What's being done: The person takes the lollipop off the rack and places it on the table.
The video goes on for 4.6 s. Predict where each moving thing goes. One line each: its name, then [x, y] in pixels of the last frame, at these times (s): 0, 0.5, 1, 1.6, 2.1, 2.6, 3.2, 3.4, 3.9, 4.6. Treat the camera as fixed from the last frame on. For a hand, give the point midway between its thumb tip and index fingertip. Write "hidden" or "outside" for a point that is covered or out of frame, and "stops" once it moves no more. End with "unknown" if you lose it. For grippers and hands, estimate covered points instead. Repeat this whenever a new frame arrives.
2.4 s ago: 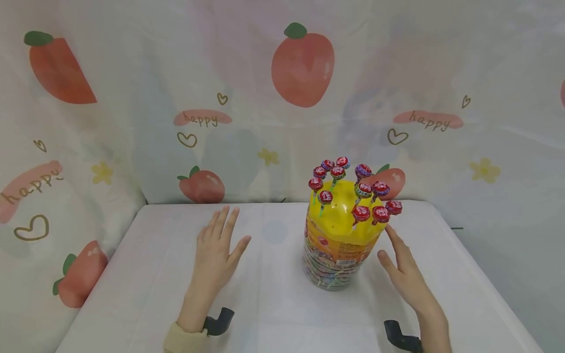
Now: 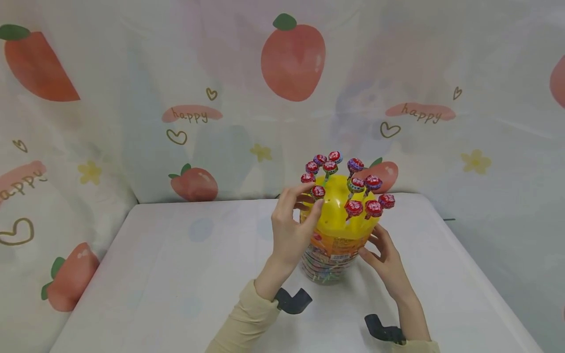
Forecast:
green and red lollipop: [318, 193] [309, 190] [291, 200] [279, 216] [278, 226] [279, 230] stops
left hand: [329, 194] [320, 191] [301, 200] [290, 216] [288, 224] [289, 227] [290, 230] [290, 230] [287, 229] [292, 218]

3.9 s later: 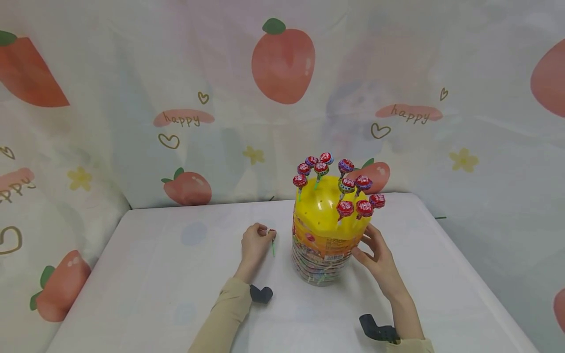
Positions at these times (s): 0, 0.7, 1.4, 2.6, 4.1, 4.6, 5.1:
pink lollipop with green stick: [299, 181] [299, 181] [299, 181] [300, 181] [288, 183] [276, 204] [267, 218]
left hand: [281, 231] [286, 220] [295, 190] [310, 181] [299, 184] [286, 203] [277, 217]

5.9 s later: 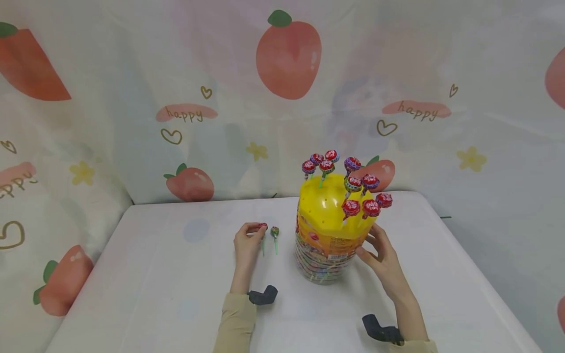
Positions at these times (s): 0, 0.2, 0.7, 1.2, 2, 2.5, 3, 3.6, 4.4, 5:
left hand: [273, 225] [273, 226] [275, 230] [274, 230] [272, 220] [287, 212] [310, 220] [354, 213] [359, 210] [348, 208]

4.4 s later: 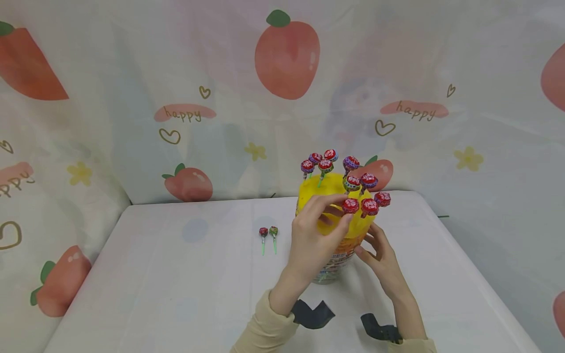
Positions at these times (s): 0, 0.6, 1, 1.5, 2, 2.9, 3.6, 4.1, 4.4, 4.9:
red lollipop with yellow stick: [350, 206] [338, 205] [316, 210] [293, 214] [273, 213] [254, 227] [252, 230] stops
left hand: [358, 209] [347, 208] [325, 212] [304, 214] [281, 213] [265, 224] [264, 228] [262, 229] [260, 229] [260, 224]

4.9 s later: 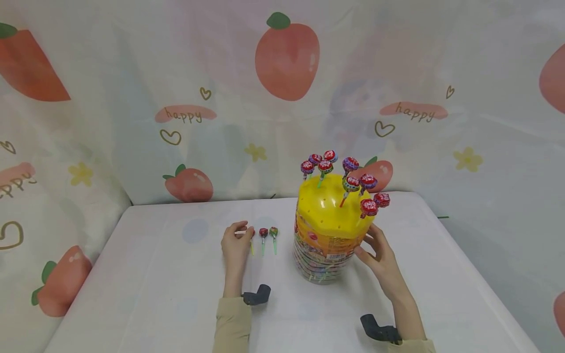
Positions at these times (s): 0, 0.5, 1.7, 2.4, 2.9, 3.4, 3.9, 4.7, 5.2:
red lollipop with yellow stick: [369, 207] [369, 207] [369, 207] [369, 207] [369, 206] [367, 206] [336, 214] [278, 209] [257, 214]
left hand: [260, 224] [274, 215] [343, 219] [376, 208] [379, 207] [375, 207] [345, 215] [289, 208] [268, 213]

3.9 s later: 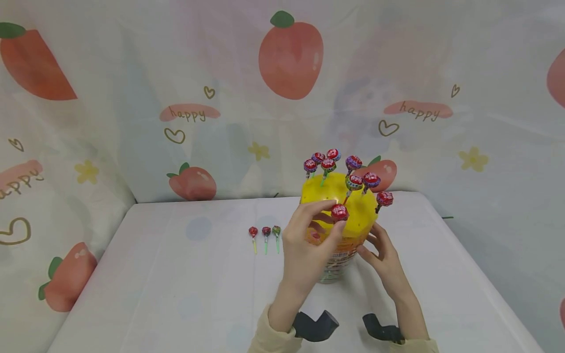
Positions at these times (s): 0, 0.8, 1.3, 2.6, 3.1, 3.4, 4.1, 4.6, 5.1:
red lollipop with yellow stick: [339, 213] [280, 208] [260, 213] [241, 229] [242, 231] [243, 232] hidden hidden [243, 232]
left hand: [348, 214] [292, 207] [271, 212] [253, 227] [253, 229] [251, 229] [259, 214] [275, 208] [305, 211]

